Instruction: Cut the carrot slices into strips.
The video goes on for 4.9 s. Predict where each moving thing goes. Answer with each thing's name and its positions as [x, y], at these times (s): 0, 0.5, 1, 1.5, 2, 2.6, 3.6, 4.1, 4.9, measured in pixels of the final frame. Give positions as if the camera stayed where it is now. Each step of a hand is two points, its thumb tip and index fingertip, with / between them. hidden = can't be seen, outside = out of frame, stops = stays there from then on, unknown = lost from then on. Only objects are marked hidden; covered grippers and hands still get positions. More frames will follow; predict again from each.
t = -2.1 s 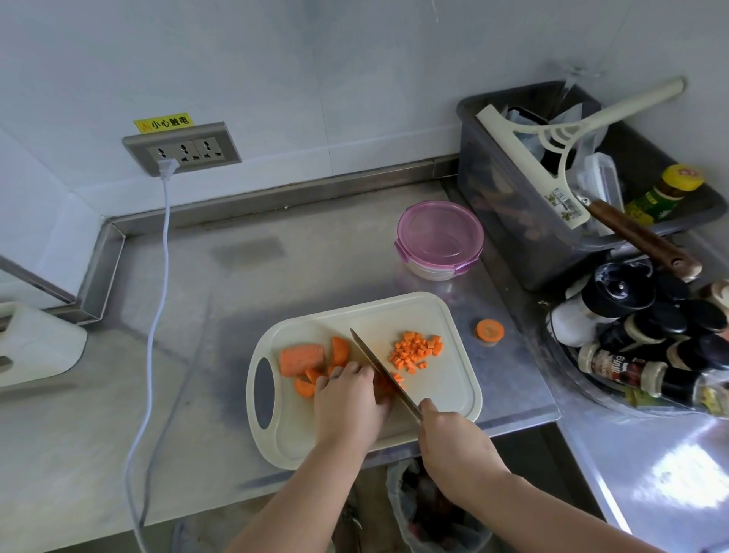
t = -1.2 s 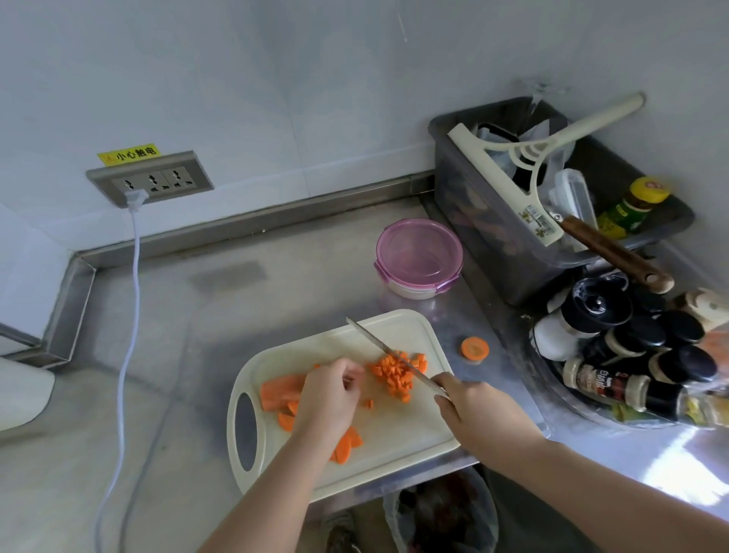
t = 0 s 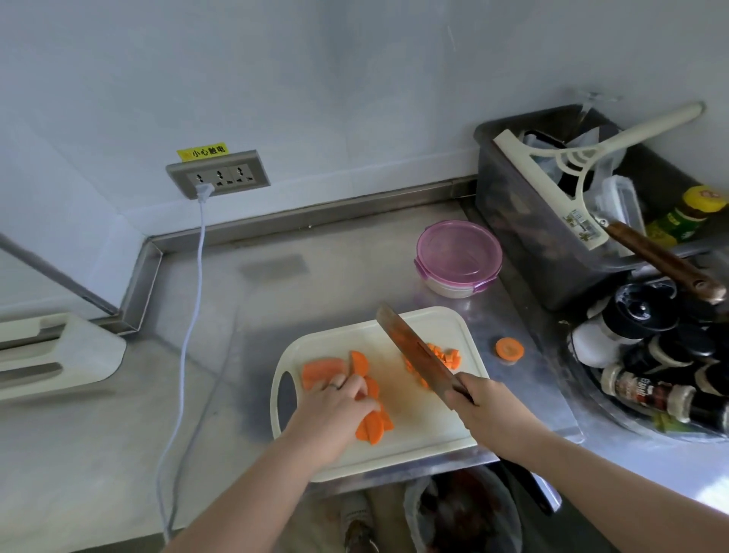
kitchen knife with black handle: [427, 363] [427, 365] [424, 368] [423, 371] [426, 372] [445, 373] [453, 369] [449, 374] [424, 393]
bunch of carrot slices or strips: [372, 425] [372, 423] [379, 429] [369, 419] [367, 415] [397, 404] stops
left hand: [352, 413]/[382, 393] [352, 416]/[359, 411] [365, 411]/[386, 406] [337, 449]/[342, 436] [366, 406]/[352, 402] [399, 384]/[393, 383] [398, 386]/[401, 383] [381, 389]/[388, 376] [398, 390]/[393, 381]
right hand: [449, 390]/[463, 410] [450, 397]/[460, 417] [445, 397]/[458, 417] [443, 400]/[456, 419] [447, 403]/[457, 421] [467, 402]/[482, 424] [474, 402]/[494, 423] [469, 406]/[489, 427] [441, 421]/[443, 432]

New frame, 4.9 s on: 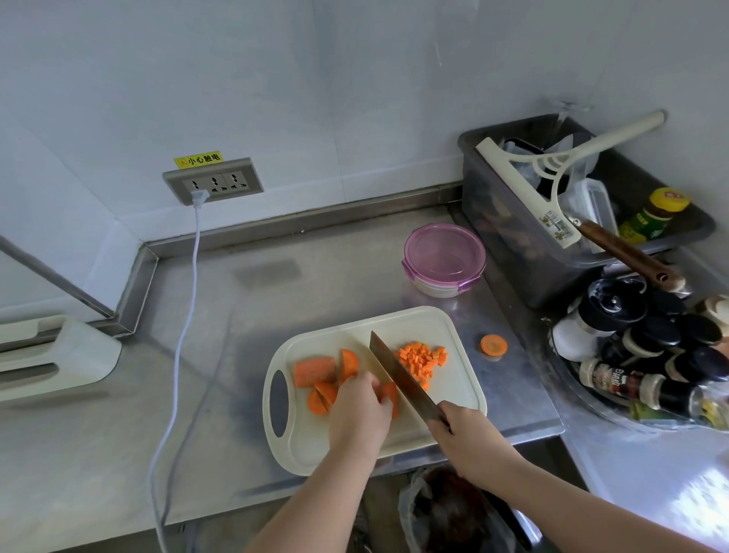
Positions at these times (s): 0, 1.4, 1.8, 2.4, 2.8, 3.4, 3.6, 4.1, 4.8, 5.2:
kitchen knife with black handle: [410, 387] [398, 373] [399, 372] [393, 369] [392, 370] [391, 369] [392, 365] [388, 368] stops
bunch of carrot slices or strips: [388, 397] [390, 381] stops
right hand: [427, 413]/[428, 424] [417, 415]/[413, 396] [425, 403]/[422, 400] [420, 404]/[416, 400] [427, 419]/[416, 391] [418, 407]/[415, 401] [420, 399]/[413, 393] [420, 413]/[414, 397] [422, 410]/[411, 392] [421, 422]/[410, 396]

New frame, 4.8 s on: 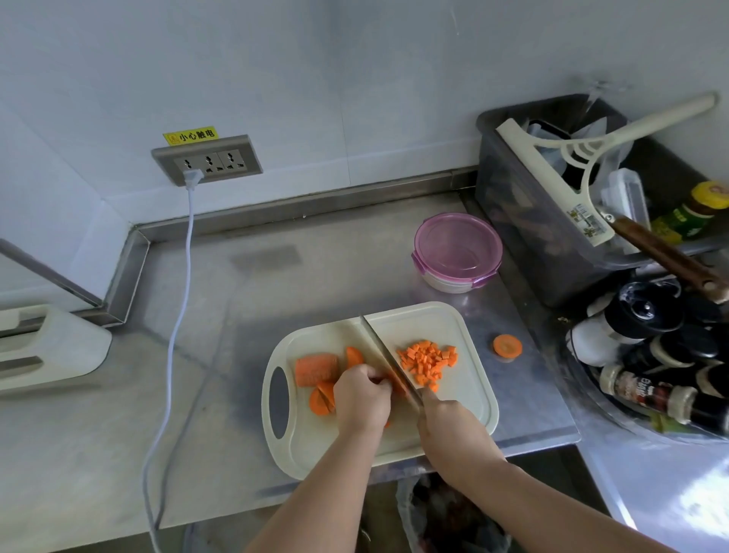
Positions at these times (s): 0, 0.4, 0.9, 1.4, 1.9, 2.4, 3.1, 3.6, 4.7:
kitchen knife with black handle: [399, 371] [395, 373] [392, 374] [403, 367] [427, 429] [438, 423] [487, 423] [460, 386] [447, 387]
bunch of carrot slices or strips: [394, 384] [393, 384] [390, 386] [391, 388] [417, 416] [415, 403] [406, 397] [406, 399] [400, 398]
left hand: [386, 375]/[389, 376] [392, 377]/[388, 376] [385, 378]/[384, 379] [386, 379]/[391, 380] [419, 404]/[421, 382] [424, 403]/[428, 384] [411, 396]/[414, 381] [412, 394]/[402, 381] [407, 383]/[399, 376]
right hand: [430, 414]/[419, 394] [430, 427]/[417, 399] [428, 426]/[415, 403] [441, 409]/[426, 382] [495, 468]/[461, 422] [524, 459]/[478, 425] [570, 452]/[535, 431] [500, 420]/[490, 428] [480, 421]/[468, 426]

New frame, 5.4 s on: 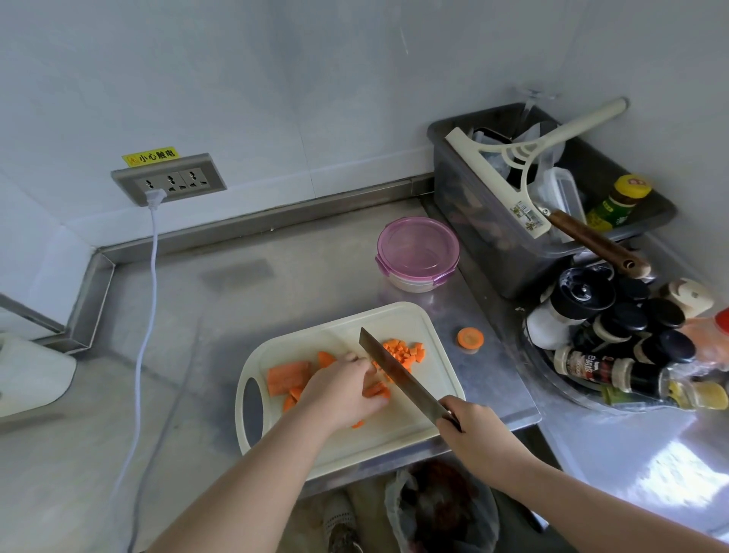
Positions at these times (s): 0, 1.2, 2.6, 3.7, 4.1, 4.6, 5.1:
kitchen knife with black handle: [409, 384] [401, 388] [389, 385] [392, 385] [386, 380] [380, 389] [379, 391]
left hand: [386, 392]/[373, 369] [384, 383]/[375, 372] [378, 384]/[371, 381] [378, 380]/[374, 376] [371, 381]/[363, 378] [369, 388]/[365, 385] [364, 387]/[366, 386]
right hand: [440, 412]/[431, 421] [429, 414]/[418, 409] [428, 424]/[411, 400] [419, 416]/[413, 410] [422, 416]/[407, 398] [417, 428]/[403, 406] [416, 433]/[404, 413]

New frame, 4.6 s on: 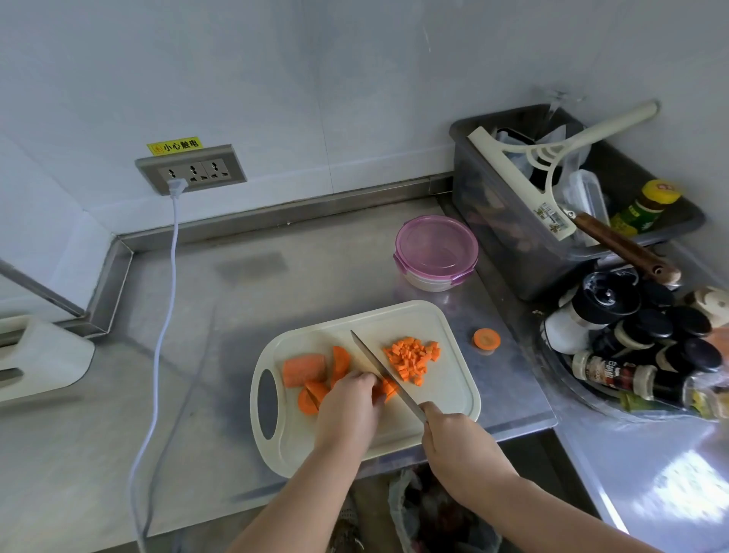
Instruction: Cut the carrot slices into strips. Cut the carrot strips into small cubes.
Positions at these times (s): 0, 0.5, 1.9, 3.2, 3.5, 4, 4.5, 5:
kitchen knife with black handle: [395, 385] [394, 388] [390, 391] [410, 371] [428, 362] [441, 361] [426, 374] [434, 362]
bunch of carrot slices or strips: [385, 389] [384, 390] [378, 392] [391, 381] [397, 368] hidden hidden hidden
left hand: [384, 385]/[380, 381] [380, 383]/[380, 382] [380, 385]/[376, 379] [388, 374]/[382, 366] [392, 363]/[387, 352] [393, 374]/[404, 338] [354, 323]/[384, 317] [366, 315]/[391, 304]
right hand: [432, 426]/[418, 404] [431, 431]/[418, 411] [421, 435]/[411, 408] [437, 403]/[434, 415] [455, 392]/[457, 410] [467, 390]/[463, 411] [479, 419]/[469, 392] [473, 376]/[465, 371]

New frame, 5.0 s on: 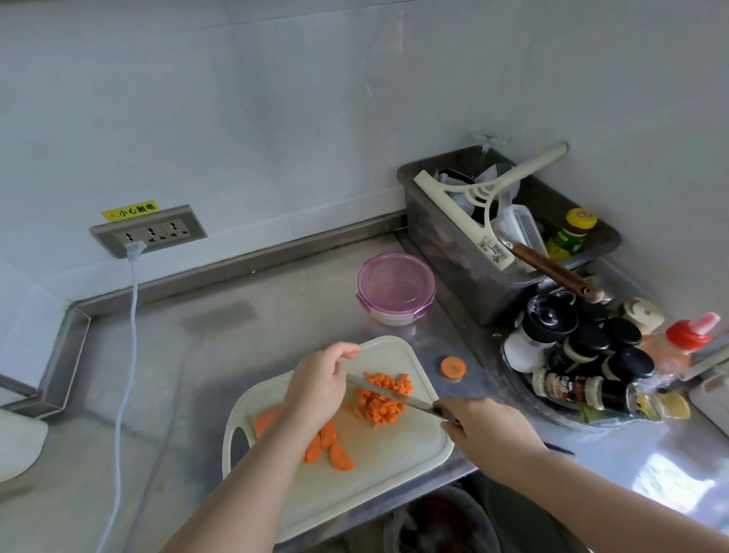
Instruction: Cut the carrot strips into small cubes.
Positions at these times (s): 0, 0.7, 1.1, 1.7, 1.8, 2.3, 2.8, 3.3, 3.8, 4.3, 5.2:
kitchen knife with black handle: [403, 399] [418, 385] [373, 408] [373, 410] [374, 408] [380, 406] [385, 409] [385, 412] [387, 410] [383, 414] [368, 417]
half-round carrot slice: [310, 409] [310, 409] [310, 409] [310, 409] [310, 409] [310, 409] [310, 409] [310, 409] [315, 411] [322, 406] [350, 426]
half-round carrot slice: [341, 457] [341, 457] [341, 457] [341, 457] [341, 457] [341, 457] [341, 458] [355, 460] [352, 447] [352, 447] [356, 431]
left hand: [333, 359]/[357, 345] [363, 392]/[377, 365] [291, 414]/[307, 398] [315, 438]/[309, 415] [314, 433]/[310, 424] [328, 444]/[335, 442] [334, 452]/[347, 427] [340, 445]/[353, 436] [304, 404]/[322, 391] [319, 402]/[314, 406] [342, 421]/[335, 403]
right hand: [441, 408]/[433, 404] [444, 408]/[455, 428] [397, 434]/[404, 452] [397, 441]/[402, 461] [399, 438]/[402, 455] [405, 437]/[409, 456] [408, 437]/[411, 457] [410, 439]/[416, 462] [407, 434]/[413, 457] [404, 441]/[415, 466] [385, 447]/[392, 467]

